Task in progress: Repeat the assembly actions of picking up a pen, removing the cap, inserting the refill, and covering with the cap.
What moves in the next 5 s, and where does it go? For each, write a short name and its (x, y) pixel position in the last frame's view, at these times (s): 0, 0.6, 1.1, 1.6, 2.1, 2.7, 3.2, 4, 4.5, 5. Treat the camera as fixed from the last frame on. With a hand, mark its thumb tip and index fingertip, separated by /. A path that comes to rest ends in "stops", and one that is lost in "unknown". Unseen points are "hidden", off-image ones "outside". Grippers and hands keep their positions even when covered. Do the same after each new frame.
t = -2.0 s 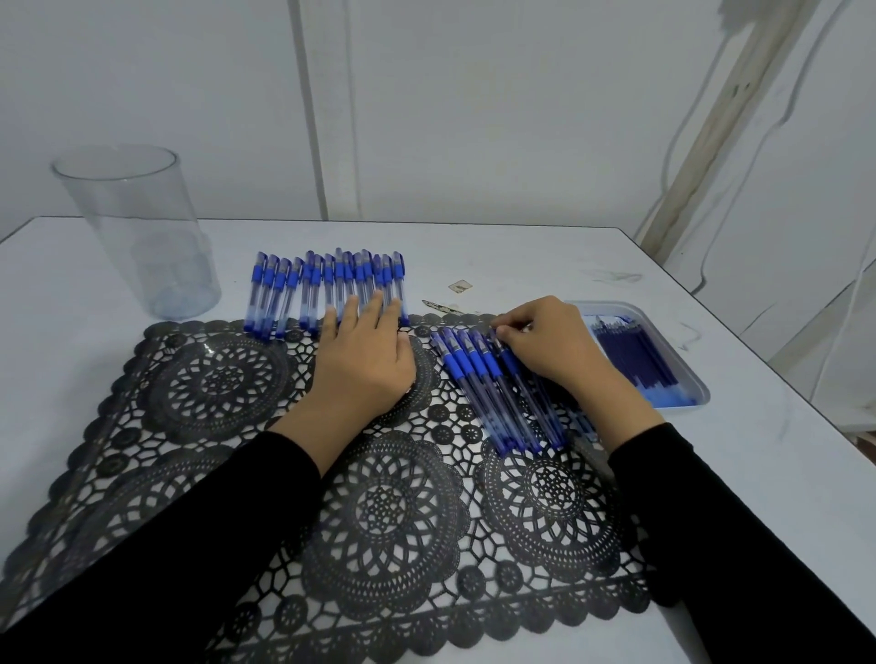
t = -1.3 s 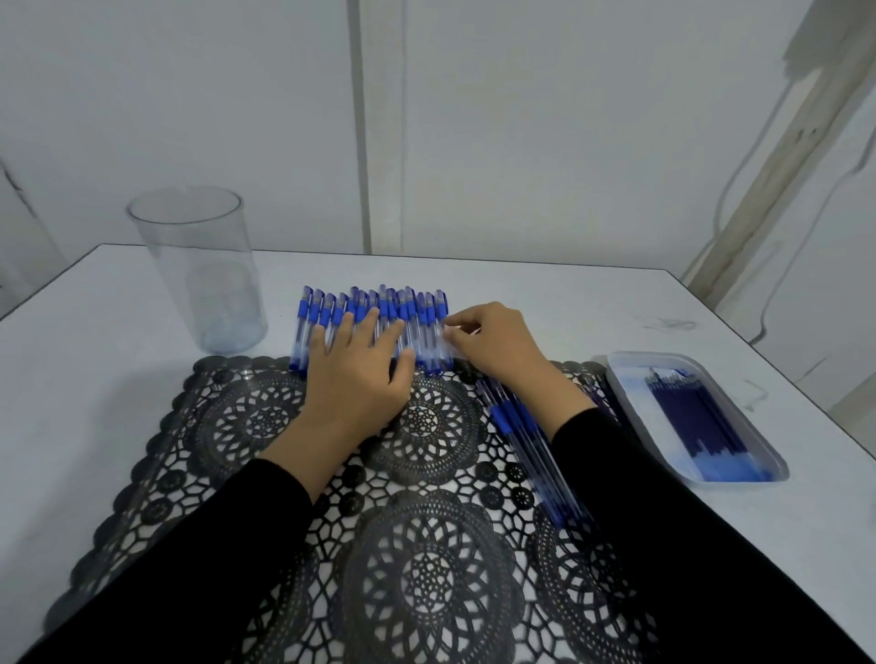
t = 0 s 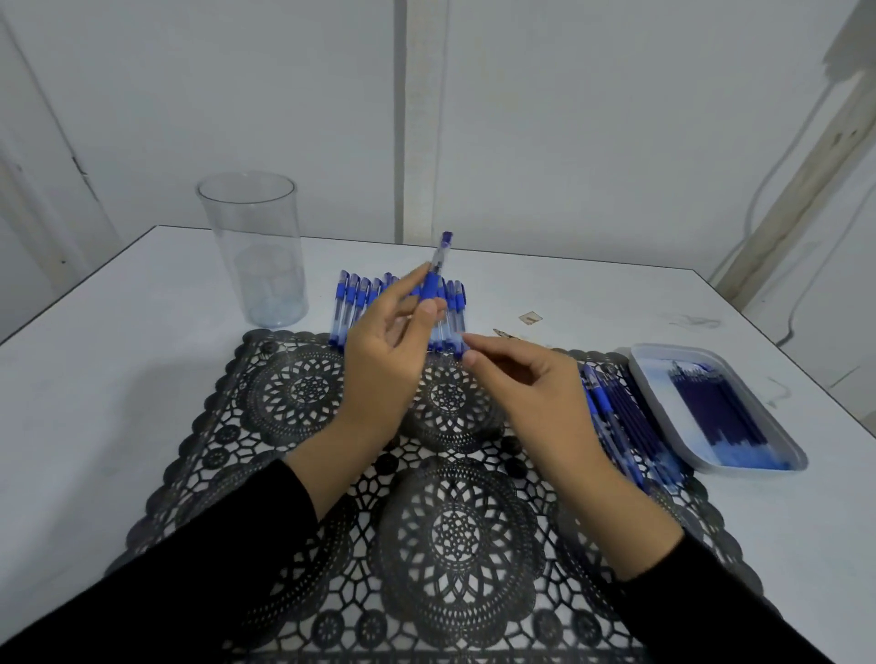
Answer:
clear pen with blue grip: (426, 297) (389, 392) (392, 400) (370, 372) (375, 375) (392, 390) (393, 388) (389, 395) (378, 389) (380, 390)
pen cap with blue clip: (442, 251) (453, 384) (455, 392) (462, 388) (457, 397) (447, 397) stops
silver pen tip cone: hidden hidden hidden (425, 357) (430, 359) (451, 387) (451, 384) (455, 390) (451, 414) hidden
left hand: (431, 307)/(428, 263) (420, 393)/(438, 367) (417, 399)/(441, 370) (393, 370)/(409, 335) (404, 372)/(400, 357) (419, 389)/(418, 379) (418, 386)/(417, 381) (418, 395)/(416, 389) (406, 389)/(403, 384) (412, 394)/(411, 388)
right hand: (467, 356)/(464, 335) (456, 388)/(453, 378) (453, 394)/(451, 386) (461, 390)/(463, 386) (455, 399)/(456, 393) (450, 372)/(452, 390) (450, 382)/(449, 392) (451, 394)/(449, 388) (449, 420)/(448, 412) (459, 400)/(457, 382)

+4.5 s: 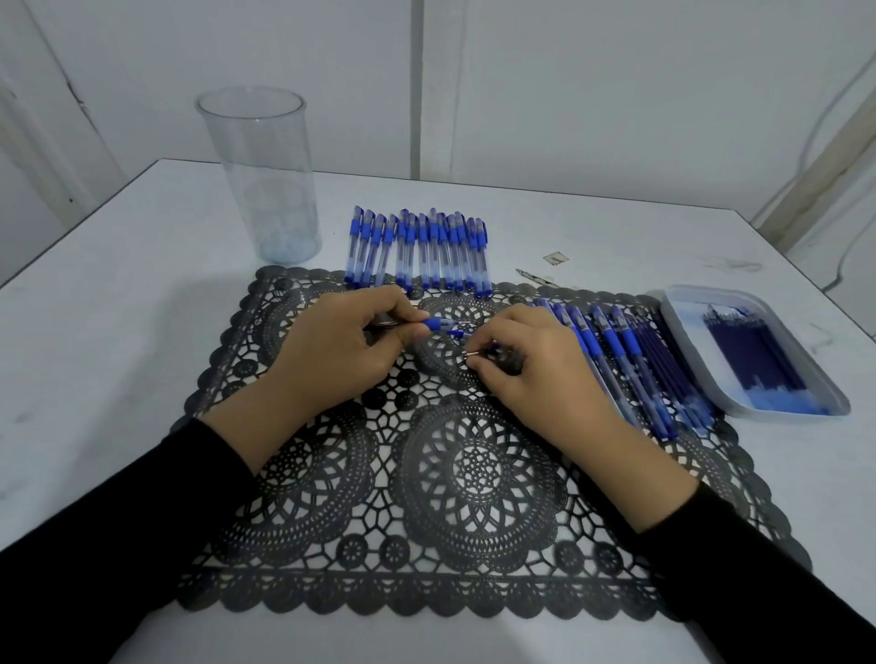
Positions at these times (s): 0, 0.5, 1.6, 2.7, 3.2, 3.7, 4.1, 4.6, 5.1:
clear pen with blue grip: (397, 324) (399, 326) (391, 311) (552, 311) (557, 325) (600, 326) (597, 333) (594, 331) (591, 320)
blue ink refill: hidden (468, 326) (513, 284) (675, 351) (670, 371) hidden hidden hidden hidden
blue ink refill: hidden hidden hidden hidden hidden hidden (701, 360) (703, 359) (734, 324)
left hand: (426, 325)/(423, 321) (433, 331)/(431, 325) (421, 311)/(420, 301) (586, 311)/(580, 308) (586, 322)/(584, 319) (628, 324)/(629, 324) (629, 332)/(628, 329) (627, 328)/(627, 327) (622, 320)/(623, 317)
right hand: (470, 359)/(469, 351) (481, 338)/(479, 320) (567, 271)/(575, 255) (651, 288)/(661, 297) (644, 304)/(647, 313) (728, 329)/(716, 325) (703, 341)/(692, 336) (701, 344)/(685, 339) (727, 305)/(727, 289)

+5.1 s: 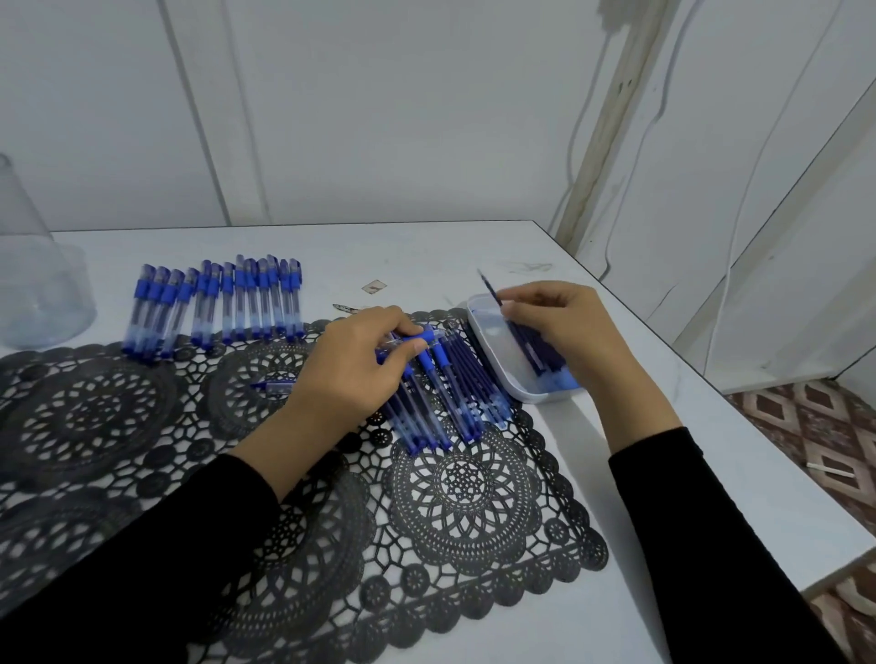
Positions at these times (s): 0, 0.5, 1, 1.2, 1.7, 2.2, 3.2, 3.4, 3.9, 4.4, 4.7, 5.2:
clear pen with blue grip: (393, 344) (335, 334) (330, 338) (331, 340) (322, 336) (322, 334) (223, 360) (182, 378) (190, 388) (190, 388) (199, 390) (203, 395)
silver pen tip cone: hidden hidden hidden hidden hidden hidden hidden (304, 396) (309, 366) (284, 359) (271, 372) (276, 381)
blue ink refill: (512, 323) (455, 280) (447, 282) (448, 282) (447, 272) (390, 303) (239, 354) (198, 372) (201, 386) (201, 384) hidden hidden
left hand: (420, 338)/(421, 335) (364, 331)/(366, 323) (361, 336)/(362, 324) (361, 338)/(362, 324) (350, 333)/(349, 323) (349, 331)/(348, 322) (259, 351)/(257, 334) (221, 367)/(219, 353) (230, 381)/(230, 366) (230, 383)/(230, 366) (239, 386)/(238, 371) (243, 392)/(243, 377)
right hand: (503, 308)/(500, 294) (455, 280)/(458, 267) (455, 278)/(458, 267) (455, 278)/(460, 267) (453, 276)/(459, 264) (418, 290)/(413, 286) (327, 360)/(318, 349) (309, 392)/(306, 385) (313, 370)/(295, 360) (291, 364)/(282, 358) (276, 369)/(270, 368) (279, 372)/(275, 376)

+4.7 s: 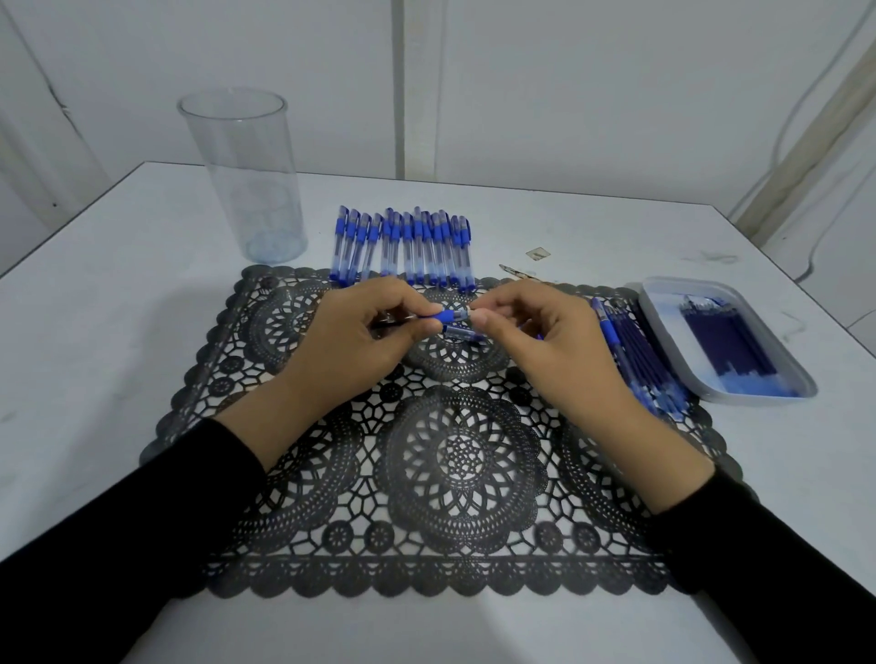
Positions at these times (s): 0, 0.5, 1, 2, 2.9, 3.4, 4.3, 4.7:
clear pen with blue grip: (407, 319) (412, 325) (413, 323) (413, 325) (381, 306) (404, 317) (443, 298) (549, 324)
pen cap with blue clip: (463, 333) (463, 333) (463, 333) (463, 333) (478, 299) (471, 306) (487, 269) (531, 248)
silver pen tip cone: (471, 315) (473, 323) (478, 319) (473, 323) (444, 297) (462, 308) hidden hidden
left hand: (437, 322)/(435, 309) (441, 328)/(440, 315) (442, 326)/(438, 312) (443, 329)/(441, 314) (411, 306)/(412, 292) (432, 319)/(432, 297) (446, 298)/(448, 275) (425, 317)/(422, 277)
right hand: (476, 313)/(471, 311) (478, 316)/(472, 320) (476, 324)/(471, 311) (478, 318)/(472, 313) (487, 307)/(479, 304) (478, 307)/(469, 294) (489, 276)/(490, 245) (532, 237)/(530, 228)

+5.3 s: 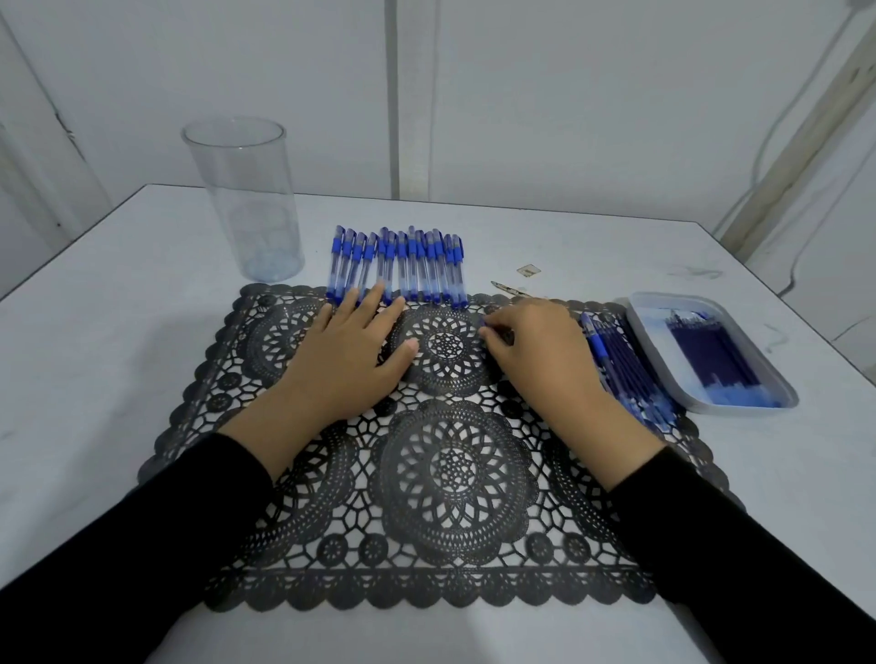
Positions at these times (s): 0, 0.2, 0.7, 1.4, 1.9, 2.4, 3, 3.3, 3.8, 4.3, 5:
clear pen with blue grip: (458, 270) (458, 270) (459, 265) (470, 269) (452, 252) (424, 263) (381, 339) (381, 343) (370, 334) (359, 312) (382, 327)
pen cap with blue clip: (457, 245) (457, 245) (456, 239) (465, 242) (438, 193) (446, 212) (438, 334) (437, 336) (442, 327) (435, 350) (434, 348)
silver pen tip cone: hidden hidden hidden hidden hidden hidden hidden hidden hidden (410, 301) (442, 322)
left hand: (413, 338)/(401, 289) (414, 329)/(407, 281) (410, 287)/(407, 252) (409, 290)/(406, 254) (436, 259)/(430, 222) (421, 276)/(424, 226) (405, 336)/(430, 313) (402, 340)/(429, 309) (385, 325)/(421, 296) (383, 309)/(383, 306) (411, 325)/(409, 323)
right hand: (485, 317)/(483, 314) (480, 313)/(489, 310) (460, 269)/(456, 257) (475, 274)/(471, 278) (463, 274)/(461, 264) (463, 299)/(461, 284) (446, 338)/(440, 330) (445, 340)/(440, 333) (459, 333)/(454, 328) (451, 358)/(446, 350) (443, 319)/(442, 334)

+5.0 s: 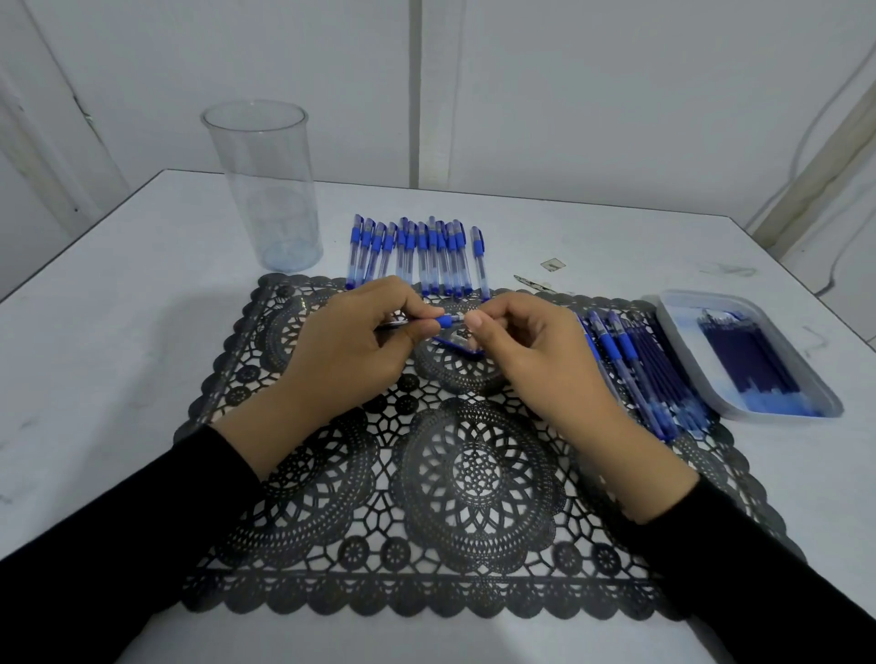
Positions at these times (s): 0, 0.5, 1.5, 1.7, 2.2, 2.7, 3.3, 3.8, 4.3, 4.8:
clear pen with blue grip: (407, 323) (403, 327) (395, 328) (384, 325) (392, 334) (402, 338) (372, 316) (429, 310) (510, 305) (524, 313)
silver pen tip cone: (467, 319) (467, 323) (477, 324) (485, 347) (470, 360) hidden hidden hidden hidden hidden
blue ink refill: hidden hidden hidden hidden hidden (466, 336) (497, 293) (628, 301) (648, 374) hidden
left hand: (435, 321)/(432, 319) (432, 323)/(437, 320) (423, 324)/(424, 322) (410, 321)/(410, 321) (420, 333)/(420, 332) (433, 335)/(434, 332) (399, 310)/(400, 308) (454, 311)/(457, 308) (536, 302)/(530, 304) (550, 313)/(551, 309)
right hand: (468, 316)/(466, 331) (452, 328)/(461, 315) (476, 328)/(471, 321) (481, 353)/(478, 347) (473, 362)/(467, 351) (457, 344)/(453, 330) (561, 284)/(560, 280) (633, 252)/(629, 246) (625, 305)/(631, 315) (681, 298)/(675, 302)

